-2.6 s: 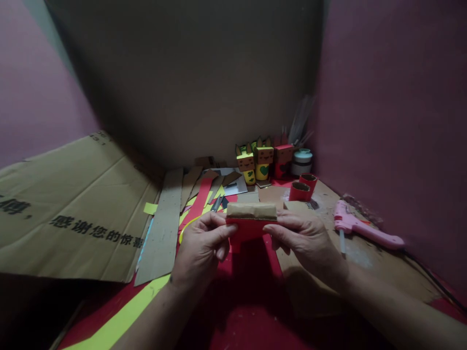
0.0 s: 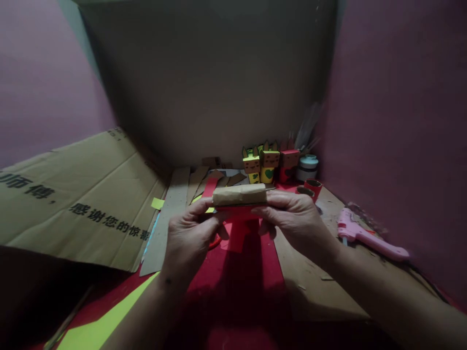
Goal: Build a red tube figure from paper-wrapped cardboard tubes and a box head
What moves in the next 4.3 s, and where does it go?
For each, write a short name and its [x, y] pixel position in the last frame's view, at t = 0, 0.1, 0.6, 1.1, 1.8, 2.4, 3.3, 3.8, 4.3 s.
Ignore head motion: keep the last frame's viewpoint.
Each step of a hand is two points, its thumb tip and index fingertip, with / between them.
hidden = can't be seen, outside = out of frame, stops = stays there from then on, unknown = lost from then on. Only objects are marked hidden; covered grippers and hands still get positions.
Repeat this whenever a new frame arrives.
cardboard tube wrapped in red paper: [240, 197] [240, 197] [253, 204] [257, 211] [258, 214] [254, 213] [259, 219] [256, 232] [253, 235]
left hand: [228, 215]/[228, 202] [231, 215]/[229, 202] [246, 218]/[244, 207] [251, 227]/[253, 217] [256, 229]/[257, 216] [254, 224]/[254, 215] [257, 231]/[257, 222] [251, 230]/[256, 220] [244, 225]/[251, 224]
right hand: [248, 208]/[246, 209] [249, 208]/[245, 206] [261, 218]/[255, 208] [266, 223]/[260, 212] [268, 224]/[260, 216] [267, 224]/[262, 217] [268, 221]/[258, 213] [265, 228]/[257, 214] [265, 231]/[252, 215]

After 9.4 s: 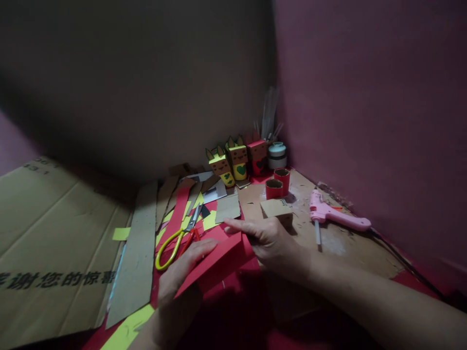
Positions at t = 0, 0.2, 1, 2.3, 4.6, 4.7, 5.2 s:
cardboard tube wrapped in red paper: [225, 257] [224, 259] [220, 261] [219, 254] [216, 246] stops
left hand: [204, 262]/[211, 249] [210, 261]/[216, 245] [204, 268]/[212, 250] [216, 252]/[214, 234] [211, 238]/[212, 231] [210, 237]/[211, 230] [211, 244]/[209, 231]
right hand: [241, 239]/[220, 221] [240, 239]/[220, 220] [240, 250]/[213, 240] [245, 244]/[221, 238] [242, 230]/[235, 225] [241, 230]/[240, 230] [234, 243]/[232, 221]

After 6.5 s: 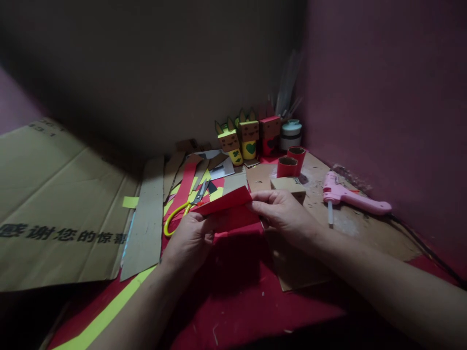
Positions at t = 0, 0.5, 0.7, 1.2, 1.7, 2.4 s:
cardboard tube wrapped in red paper: [232, 213] [230, 215] [230, 215] [232, 216] [234, 221] [233, 225]
left hand: [236, 222]/[233, 204] [233, 228]/[228, 203] [225, 218]/[227, 203] [222, 219]/[226, 205] [225, 217]/[231, 204] [226, 231]/[231, 205]

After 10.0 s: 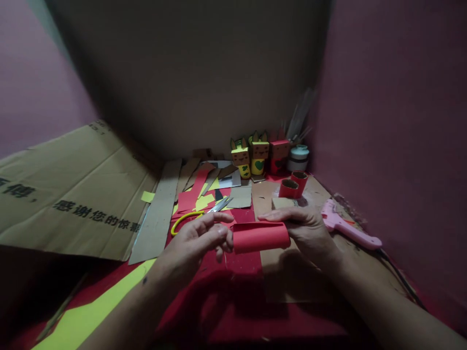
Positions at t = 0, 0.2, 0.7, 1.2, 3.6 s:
cardboard tube wrapped in red paper: [260, 237] [257, 238] [253, 234] [254, 233] [246, 222]
red-handled scissors: [186, 223] [188, 226] [191, 235] stops
left hand: [230, 226]/[232, 221] [238, 233]/[238, 220] [244, 233]/[242, 216] [243, 230]/[244, 215] [244, 229]/[241, 212]

